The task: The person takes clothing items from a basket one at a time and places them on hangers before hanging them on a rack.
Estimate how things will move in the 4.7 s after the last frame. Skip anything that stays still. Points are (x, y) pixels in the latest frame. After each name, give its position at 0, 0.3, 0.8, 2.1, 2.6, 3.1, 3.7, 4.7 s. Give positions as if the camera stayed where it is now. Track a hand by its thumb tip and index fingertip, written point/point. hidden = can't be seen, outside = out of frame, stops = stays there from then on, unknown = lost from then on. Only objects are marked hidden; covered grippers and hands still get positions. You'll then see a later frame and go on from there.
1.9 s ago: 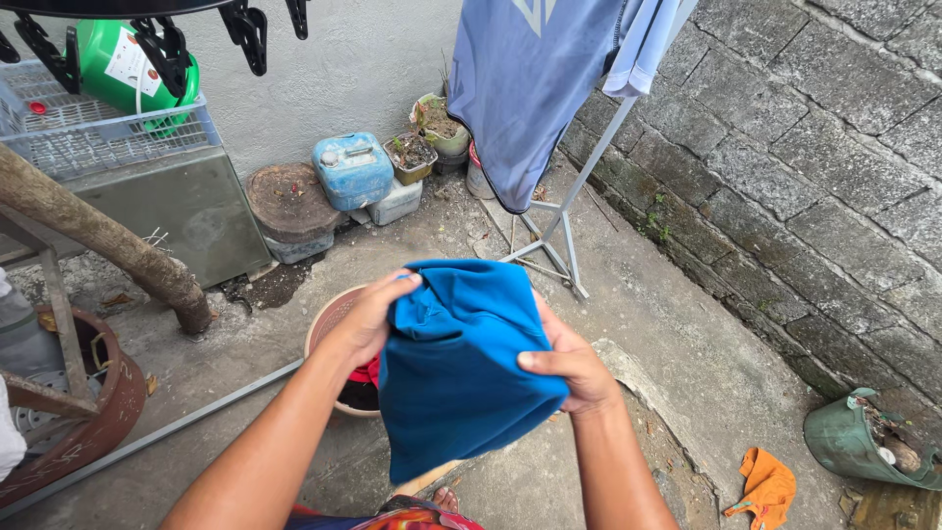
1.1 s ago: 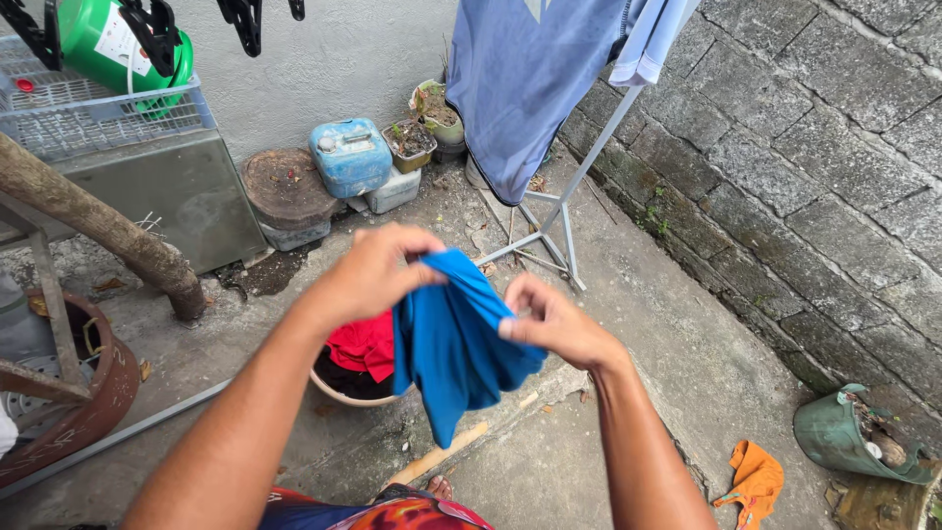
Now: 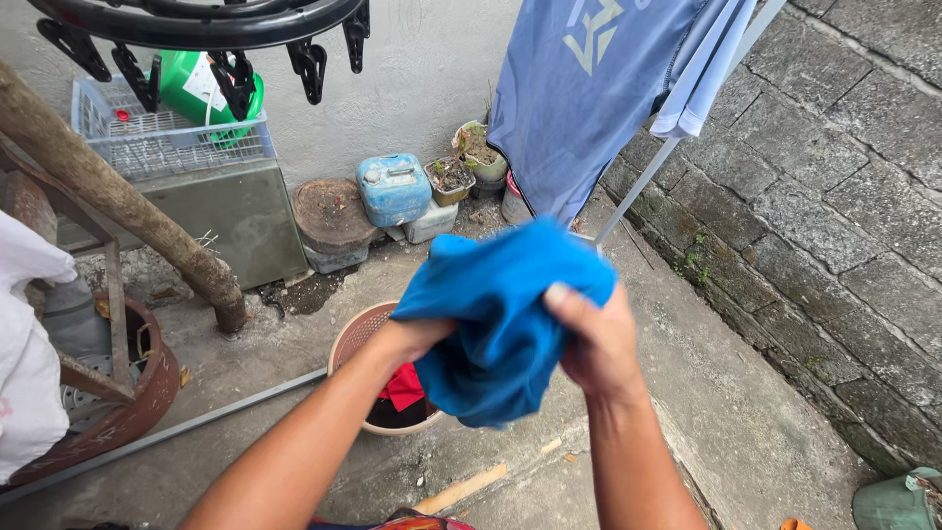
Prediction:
bright blue T-shirt: (500, 317) (447, 274) (392, 387) (135, 273) (138, 313) (135, 328) (196, 369) (292, 323)
white wire hanger: hidden hidden hidden outside outside outside (332, 334) (324, 340)
left hand: (493, 314)/(494, 275) (307, 148)/(305, 119) (330, 287)/(328, 264) (58, 280)/(71, 238) (67, 297)/(79, 268) (64, 274)/(83, 259) (125, 288)/(151, 263) (192, 251)/(208, 232)
right hand: (557, 295)/(545, 248) (515, 326)/(520, 282) (431, 313)/(422, 319) outside outside outside (356, 335)/(325, 284) (382, 380)/(355, 323)

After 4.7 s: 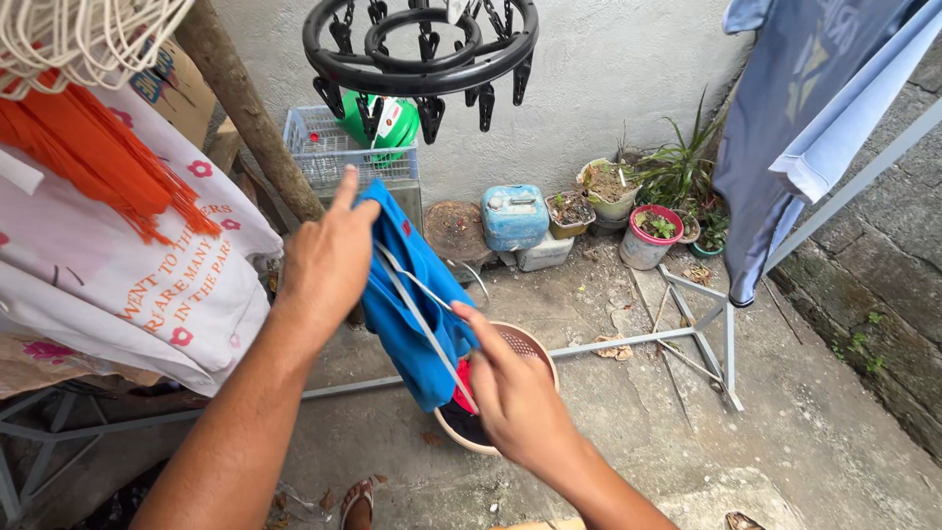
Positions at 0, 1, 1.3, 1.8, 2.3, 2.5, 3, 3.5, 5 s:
bright blue T-shirt: (415, 302) (439, 330) (490, 317) (478, 292) (521, 320) (525, 315) (570, 354) (593, 325) (649, 314)
white wire hanger: (439, 317) (473, 347) (590, 310) (577, 185) (541, 234) (550, 231) (621, 273) (624, 251) (744, 132)
left hand: (355, 229)/(369, 216) (421, 257)/(431, 248) (478, 276)/(491, 222) (436, 182)/(437, 168) (431, 248)/(438, 233) (452, 246)/(460, 227) (508, 261)/(529, 242) (516, 255)/(533, 242) (573, 168)/(570, 159)
right hand: (480, 363)/(466, 307) (482, 348)/(467, 303) (609, 305)/(568, 255) (547, 356)/(527, 332) (644, 293)/(644, 283) (648, 324)/(643, 307) (736, 302)/(740, 272) (774, 289)/(762, 275) (892, 227)/(875, 201)

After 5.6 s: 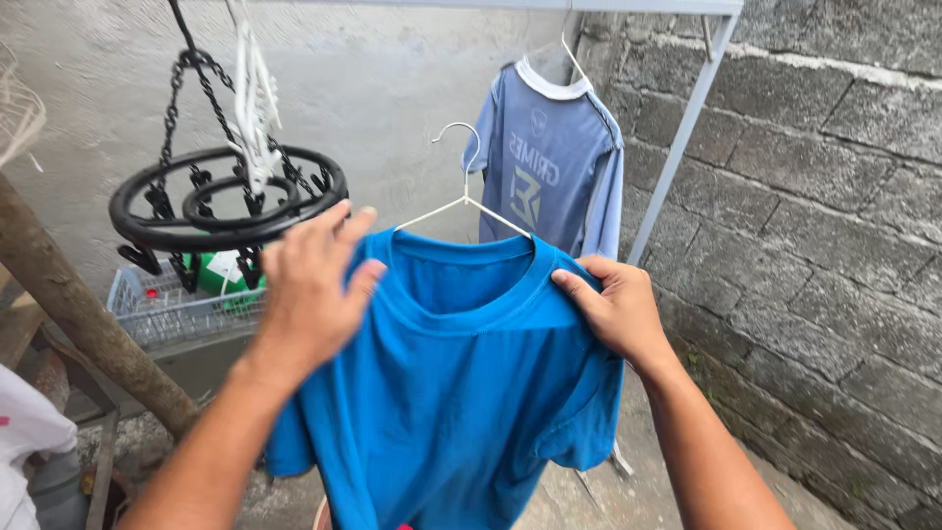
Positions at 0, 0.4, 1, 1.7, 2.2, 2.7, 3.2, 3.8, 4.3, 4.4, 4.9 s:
bright blue T-shirt: (449, 383) (496, 240) (500, 302) stops
white wire hanger: (465, 218) (515, 39) hidden hidden hidden hidden hidden hidden hidden hidden hidden
red T-shirt: outside outside outside outside outside outside (337, 489) (403, 461) outside (478, 528) (449, 524)
left hand: (379, 268)/(369, 222) (409, 301)/(409, 241) (359, 415)/(368, 378) outside outside outside (274, 430)/(256, 406) (366, 330)/(372, 306) (458, 524)/(455, 471) (449, 505)/(453, 478) (448, 454)/(445, 464)
right hand: (562, 274)/(564, 273) (564, 92)/(568, 69) (487, 273)/(488, 223) outside outside outside/(408, 494) (417, 430)/(402, 432) (476, 448)/(472, 420) (479, 471)/(461, 481) (480, 474)/(473, 496) (477, 491)/(478, 468)

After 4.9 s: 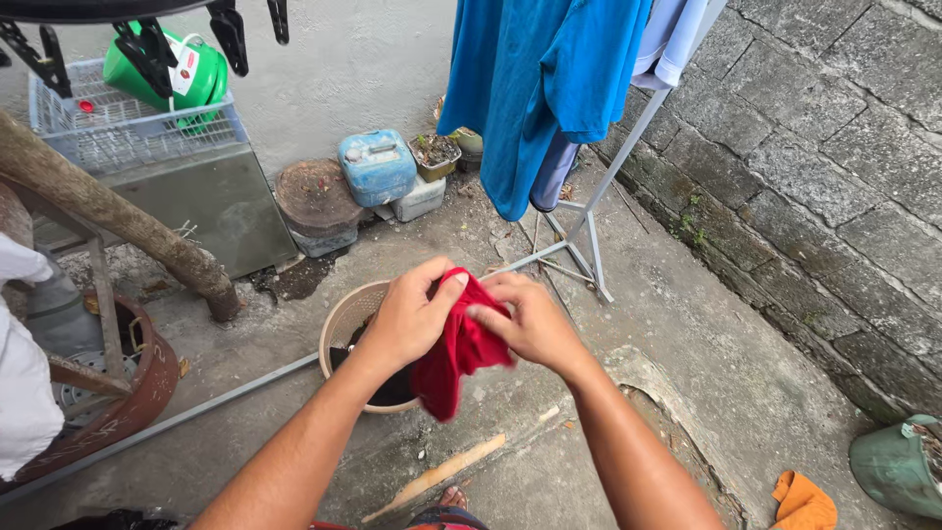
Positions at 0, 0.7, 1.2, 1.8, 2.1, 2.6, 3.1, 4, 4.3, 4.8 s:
red T-shirt: (459, 342) (410, 346) (451, 287) (463, 298) (483, 277) (417, 267) (483, 329) (399, 314) (366, 315) (362, 328)
left hand: (452, 273)/(448, 283) (408, 293)/(408, 293) (442, 245)/(446, 248) (465, 192)/(476, 184) (488, 200)/(462, 161) (267, 140)/(220, 94) (456, 301)/(470, 289) (371, 264)/(387, 249) (393, 306)/(399, 270) (57, 262)/outside
right hand: (482, 310)/(483, 288) (396, 263)/(371, 286) (558, 158)/(533, 129) (510, 269)/(507, 270) (467, 296)/(500, 265) (543, 240)/(522, 246) (511, 217)/(467, 221) (483, 299)/(474, 282) (412, 308)/(420, 268) (465, 234)/(467, 238)

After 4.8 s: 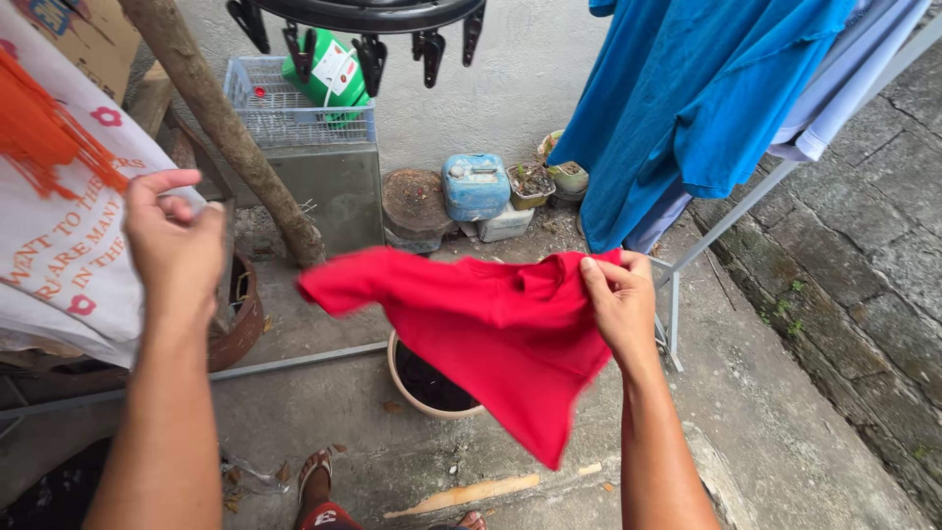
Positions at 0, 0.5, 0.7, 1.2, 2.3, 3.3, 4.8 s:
red T-shirt: (493, 324) (476, 303) (455, 326) (396, 348) (200, 188) (293, 259) (523, 293)
white wire hanger: hidden hidden hidden hidden outside (427, 188) (513, 158)
left hand: (257, 208)/(229, 173) (445, 263)/(445, 256) (437, 308)/(422, 276) (371, 243)/(363, 239) (173, 137)/(182, 114) (224, 124)/(241, 121) (419, 161)/(429, 140)
right hand: (582, 264)/(580, 268) (573, 254)/(562, 239) (579, 264)/(569, 247) (436, 305)/(432, 304) outside (490, 247)/(484, 230) (716, 285)/(709, 279)

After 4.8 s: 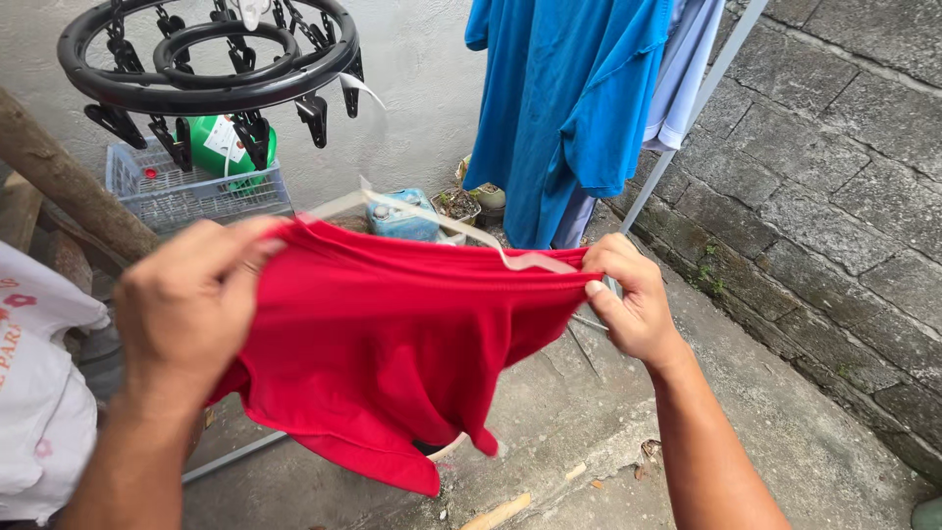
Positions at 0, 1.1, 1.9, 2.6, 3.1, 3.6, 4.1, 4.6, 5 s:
red T-shirt: (405, 339) (488, 338) (521, 273) (538, 67) (534, 231) stops
white wire hanger: (368, 218) (510, 192) (541, 56) outside hidden hidden hidden hidden hidden
black garment: (418, 426) (418, 426) (418, 426) (418, 426) (418, 426) (418, 426) (418, 426) (459, 443) (409, 408)
left hand: (275, 242)/(280, 220) (370, 230)/(360, 226) (415, 98)/(412, 51) (480, 48)/outside (401, 257)/(409, 221) (374, 458)/(382, 441) (390, 437)/(383, 426) (440, 437)/(454, 427) (330, 347)/(347, 321)
right hand: (579, 285)/(574, 280) (657, 224)/(661, 205) (677, 128)/(683, 122) outside (528, 142)/(526, 83) (437, 461)/(434, 442) (431, 469)/(427, 457) (446, 442)/(447, 425) (432, 410)/(431, 400)

